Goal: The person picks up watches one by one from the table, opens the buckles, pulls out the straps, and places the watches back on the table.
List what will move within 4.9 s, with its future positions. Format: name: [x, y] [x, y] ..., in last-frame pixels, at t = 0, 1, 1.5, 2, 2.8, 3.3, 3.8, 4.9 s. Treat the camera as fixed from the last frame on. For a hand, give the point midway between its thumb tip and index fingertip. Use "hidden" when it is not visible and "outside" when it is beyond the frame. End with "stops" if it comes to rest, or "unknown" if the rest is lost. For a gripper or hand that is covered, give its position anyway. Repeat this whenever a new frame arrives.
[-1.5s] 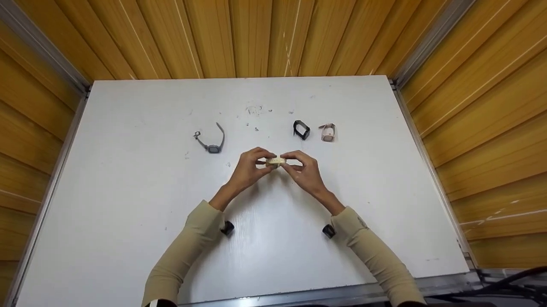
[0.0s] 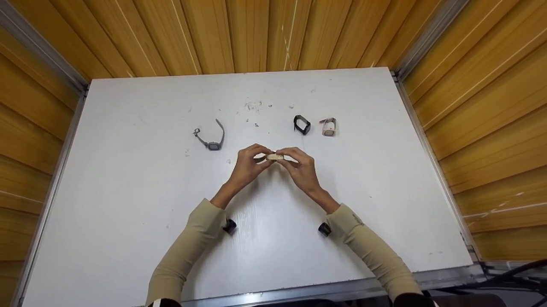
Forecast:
cream wristwatch: [274, 158] [275, 157] [275, 160] [273, 161] [271, 164] [272, 168] [273, 168] [283, 168]

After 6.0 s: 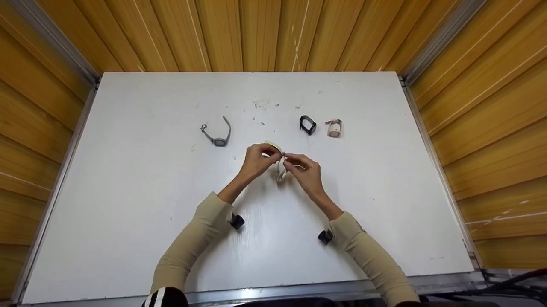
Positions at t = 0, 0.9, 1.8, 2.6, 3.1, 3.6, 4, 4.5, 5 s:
cream wristwatch: [281, 170] [282, 167] [281, 173] [280, 170] [279, 172] [278, 170] [279, 166] [269, 156] [259, 138]
left hand: [285, 157] [289, 157] [289, 161] [284, 153] [280, 156] [274, 150] [267, 147] [265, 144] [255, 126]
right hand: [290, 162] [292, 161] [291, 167] [290, 167] [288, 165] [289, 165] [296, 158] [289, 139] [272, 125]

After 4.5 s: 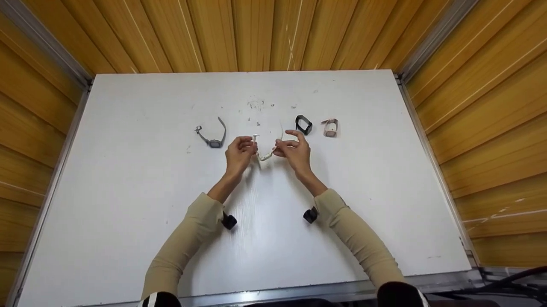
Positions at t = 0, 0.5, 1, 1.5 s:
cream wristwatch: [265, 157] [254, 139] stops
left hand: [260, 145] [250, 127] [251, 132] [261, 126]
right hand: [285, 139] [268, 125] [265, 130] [283, 121]

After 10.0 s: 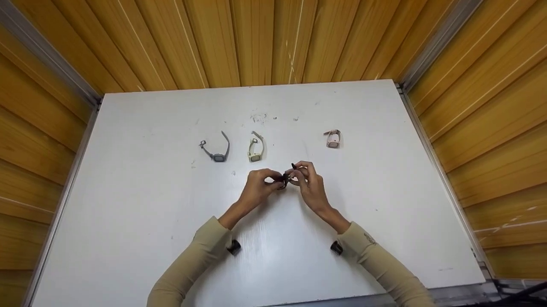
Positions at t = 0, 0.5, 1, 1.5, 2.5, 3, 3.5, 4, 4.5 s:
left hand: [288, 184] [289, 182] [289, 172] [289, 174] stops

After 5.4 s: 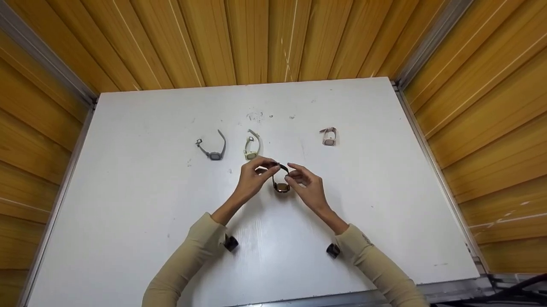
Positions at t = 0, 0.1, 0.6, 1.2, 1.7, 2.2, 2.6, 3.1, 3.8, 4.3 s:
black wristwatch: [282, 183] [282, 183] [285, 185] [292, 165] [291, 158] [292, 157] [289, 155] stops
left hand: [282, 168] [282, 168] [280, 164] [289, 150] [289, 142] [289, 145] [286, 145] [301, 129] [329, 140] [326, 134]
right hand: [291, 174] [292, 174] [301, 169] [307, 150] [304, 146] [305, 147] [306, 146] [347, 136] [341, 142] [339, 135]

